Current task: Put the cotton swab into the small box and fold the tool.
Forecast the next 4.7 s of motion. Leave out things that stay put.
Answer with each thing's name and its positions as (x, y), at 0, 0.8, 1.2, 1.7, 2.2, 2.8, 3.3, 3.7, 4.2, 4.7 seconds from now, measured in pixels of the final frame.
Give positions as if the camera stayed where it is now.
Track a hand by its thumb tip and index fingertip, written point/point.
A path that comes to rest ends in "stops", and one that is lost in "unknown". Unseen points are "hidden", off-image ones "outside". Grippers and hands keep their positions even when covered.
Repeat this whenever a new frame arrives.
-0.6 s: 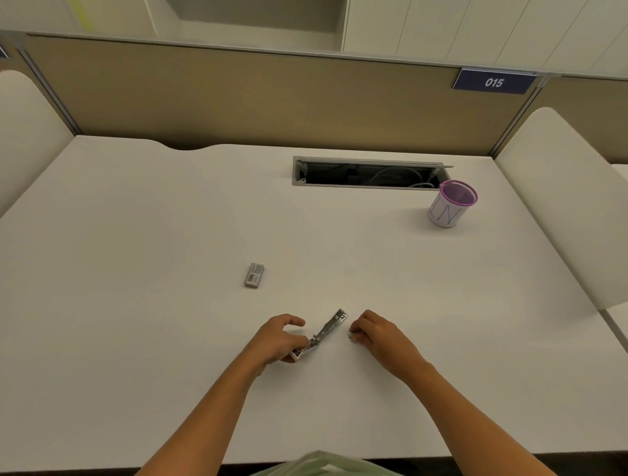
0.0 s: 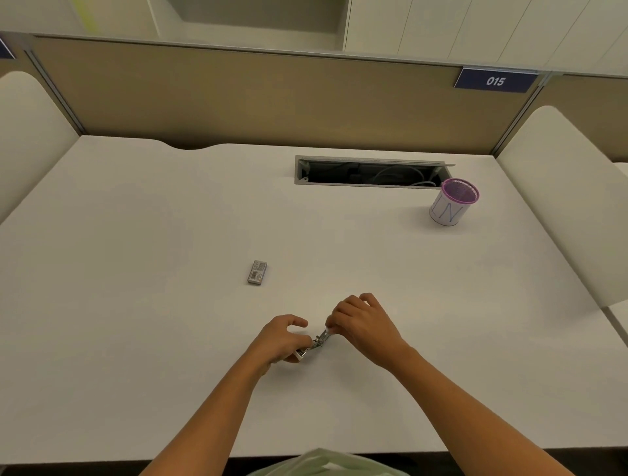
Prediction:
small metal stapler: (318, 341) (315, 342) (315, 341) (316, 337) (320, 328) (321, 326) (323, 328) (324, 329) (314, 326) (320, 324)
left hand: (310, 343)/(308, 324) (310, 343)/(305, 324) (307, 341)/(303, 324) (303, 339)/(301, 323) (308, 331)/(308, 311) (314, 328)/(314, 308) (315, 336)/(315, 314) (316, 337)/(314, 321) (312, 336)/(308, 332) (302, 322)/(308, 326)
right hand: (330, 330)/(332, 328) (327, 336)/(326, 332) (327, 341)/(324, 334) (335, 328)/(335, 319) (349, 308)/(346, 305) (327, 311)/(340, 298) (330, 309)/(337, 297) (332, 307)/(335, 293) (303, 365)/(315, 302) (324, 335)/(318, 321)

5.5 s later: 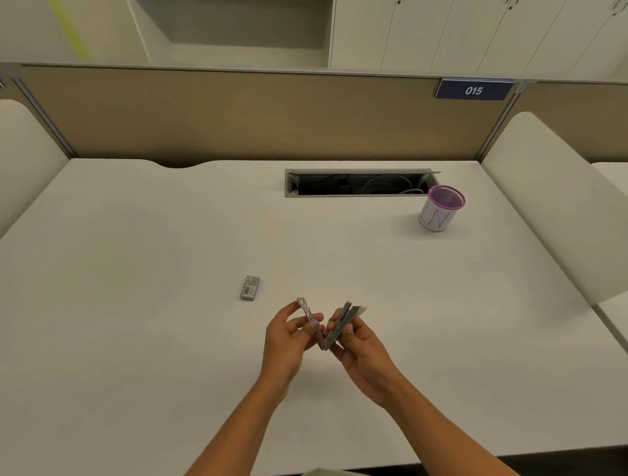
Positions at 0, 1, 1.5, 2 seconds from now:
small metal stapler: (331, 328) (337, 315) (352, 287) (355, 283)
left hand: (315, 319)/(302, 300) (331, 317)/(323, 301) (317, 301)/(305, 281) (259, 302)/(246, 276)
right hand: (343, 321)/(329, 315) (320, 334)/(339, 293) (343, 299)/(350, 291) (357, 293)/(364, 300)

